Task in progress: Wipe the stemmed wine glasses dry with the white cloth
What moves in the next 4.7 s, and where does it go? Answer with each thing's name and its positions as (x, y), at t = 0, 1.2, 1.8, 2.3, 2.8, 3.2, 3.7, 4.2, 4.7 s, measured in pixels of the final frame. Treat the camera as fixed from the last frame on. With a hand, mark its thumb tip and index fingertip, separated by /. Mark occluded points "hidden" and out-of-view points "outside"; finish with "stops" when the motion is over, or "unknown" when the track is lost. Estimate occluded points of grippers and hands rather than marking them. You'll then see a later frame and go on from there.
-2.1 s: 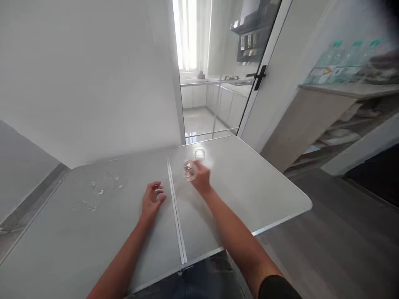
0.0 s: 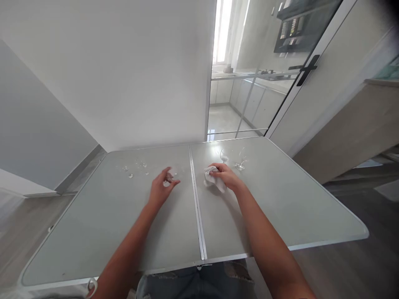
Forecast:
white cloth: (213, 178) (202, 181) (201, 186) (204, 169) (191, 182) (193, 185) (195, 177) (193, 176) (192, 186)
clear stemmed wine glass: (170, 177) (186, 181) (189, 182) (185, 177) (190, 183) (191, 186) (189, 181) (190, 183) (192, 188)
left hand: (177, 181)/(170, 169) (190, 186)/(185, 174) (191, 188)/(187, 176) (186, 183)/(180, 172) (188, 189)/(185, 178) (188, 190)/(187, 180) (186, 186)/(183, 176) (185, 186)/(184, 177) (192, 194)/(189, 182)
right hand: (209, 173)/(208, 171) (204, 174)/(204, 173) (199, 175)/(203, 179) (214, 161)/(215, 168) (193, 187)/(193, 181) (196, 185)/(197, 181) (195, 184)/(198, 177) (195, 180)/(195, 174) (196, 181)/(191, 172)

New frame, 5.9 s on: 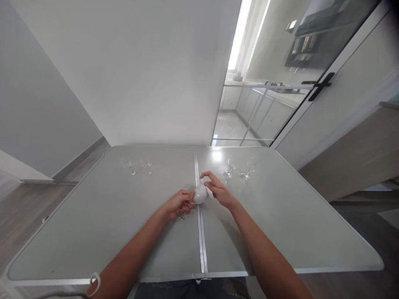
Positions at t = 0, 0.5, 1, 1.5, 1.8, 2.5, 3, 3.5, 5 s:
white cloth: (201, 194) (199, 188) (201, 193) (201, 190) (202, 187) (205, 177) (191, 185) hidden (197, 195)
clear stemmed wine glass: (198, 196) (197, 190) (197, 195) (198, 193) (199, 189) (196, 180) (191, 187) (204, 188) (194, 195)
left hand: (196, 192)/(196, 202) (198, 197)/(195, 185) (195, 191)/(196, 201) (196, 190)/(195, 200) (200, 195)/(195, 186) (194, 187)/(196, 193) (190, 199)/(187, 200) (197, 195)/(195, 201) (192, 191)/(188, 199)
right hand: (205, 182)/(201, 180) (205, 179)/(200, 175) (206, 181)/(202, 178) (207, 179)/(203, 174) (211, 174)/(208, 171) (212, 173)/(210, 174) (195, 192)/(186, 191) unknown

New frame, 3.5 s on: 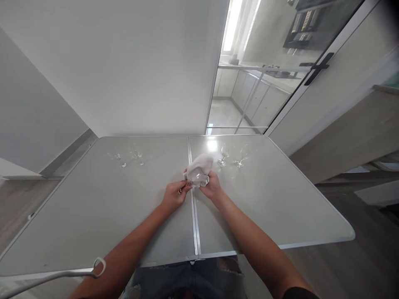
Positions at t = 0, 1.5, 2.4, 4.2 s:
white cloth: hidden (190, 184) (194, 185) (189, 174)
clear stemmed wine glass: (196, 177) (187, 184) (191, 186) (182, 175)
left hand: (189, 184)/(188, 190) (184, 180)/(181, 188) (190, 188)/(184, 193) (179, 174)/(182, 178)

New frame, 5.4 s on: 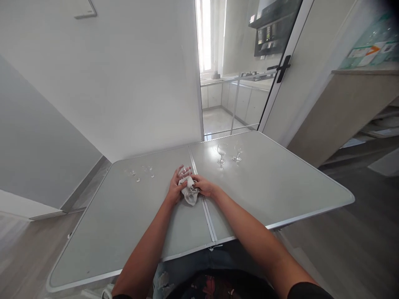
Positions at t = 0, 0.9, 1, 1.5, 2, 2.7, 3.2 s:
white cloth: (190, 192) (183, 186) (183, 182) (185, 189) (180, 185) (179, 189) (183, 187)
clear stemmed wine glass: (185, 176) (177, 175) (177, 174) (175, 174) (170, 175) (174, 175) (175, 175)
left hand: (186, 181)/(183, 167) (175, 176)/(176, 167) (175, 175)/(175, 167) (171, 178)/(173, 165) (165, 174)/(168, 165) (171, 174)/(172, 165) (168, 172)/(174, 166)
right hand: (188, 188)/(185, 183) (184, 186)/(183, 186) (186, 185)/(183, 183) (183, 182)/(184, 184) (181, 191)/(176, 189) (183, 193)/(175, 198) (180, 190)/(180, 187)

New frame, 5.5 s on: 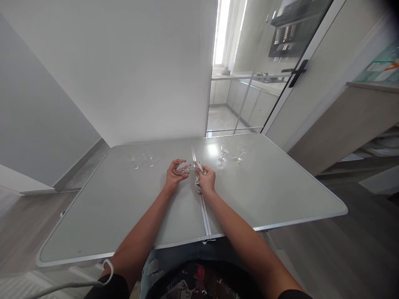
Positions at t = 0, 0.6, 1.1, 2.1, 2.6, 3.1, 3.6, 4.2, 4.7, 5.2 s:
white cloth: (199, 179) (196, 179) (198, 183) (227, 176) (221, 182) (206, 181) (200, 174) (196, 172) (201, 171) (214, 170)
clear stemmed wine glass: (184, 169) (182, 169) (190, 170) (227, 161) (225, 163) stops
clear stemmed wine glass: (149, 159) (149, 159) (149, 159) (149, 159) (149, 159) (150, 162) (165, 164) (190, 174) (191, 172) (188, 171)
left hand: (189, 176)/(181, 163) (181, 169)/(176, 159) (189, 175)/(185, 160) (166, 163)/(175, 166) (162, 167)/(160, 167) (160, 163)/(145, 161) (171, 164)/(165, 158) (192, 179)/(190, 172) (192, 177)/(189, 169) (188, 174)/(185, 167)
right hand: (197, 168)/(197, 166) (192, 169)/(193, 168) (196, 174)/(194, 175) (228, 168)/(229, 167) (221, 173)/(230, 173) (207, 174)/(209, 166) (204, 167)/(209, 174) (198, 175)/(200, 173) (206, 170)/(201, 166) (220, 166)/(217, 162)

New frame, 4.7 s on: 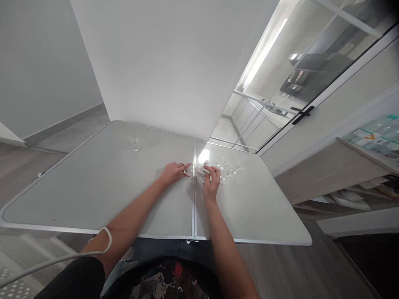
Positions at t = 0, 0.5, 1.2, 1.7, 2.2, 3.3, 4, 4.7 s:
white cloth: (203, 173) (215, 176) (197, 175) (198, 175) (193, 175) (196, 172) (218, 170) (193, 172)
clear stemmed wine glass: (192, 171) (189, 169) (192, 175) (191, 175) (188, 175) (190, 173) (190, 171) (187, 164)
left hand: (191, 176)/(190, 167) (187, 172)/(187, 164) (188, 176)/(191, 169) (187, 178)/(189, 169) (184, 181)/(180, 183) (187, 178)/(184, 176) (181, 173)/(188, 167) (181, 169)/(181, 166)
right hand: (209, 173)/(204, 168) (223, 174)/(220, 169) (197, 181)/(206, 161) (206, 171)/(200, 164) (191, 195)/(184, 178) (204, 172)/(199, 163) (211, 177)/(217, 168) (199, 178)/(198, 164)

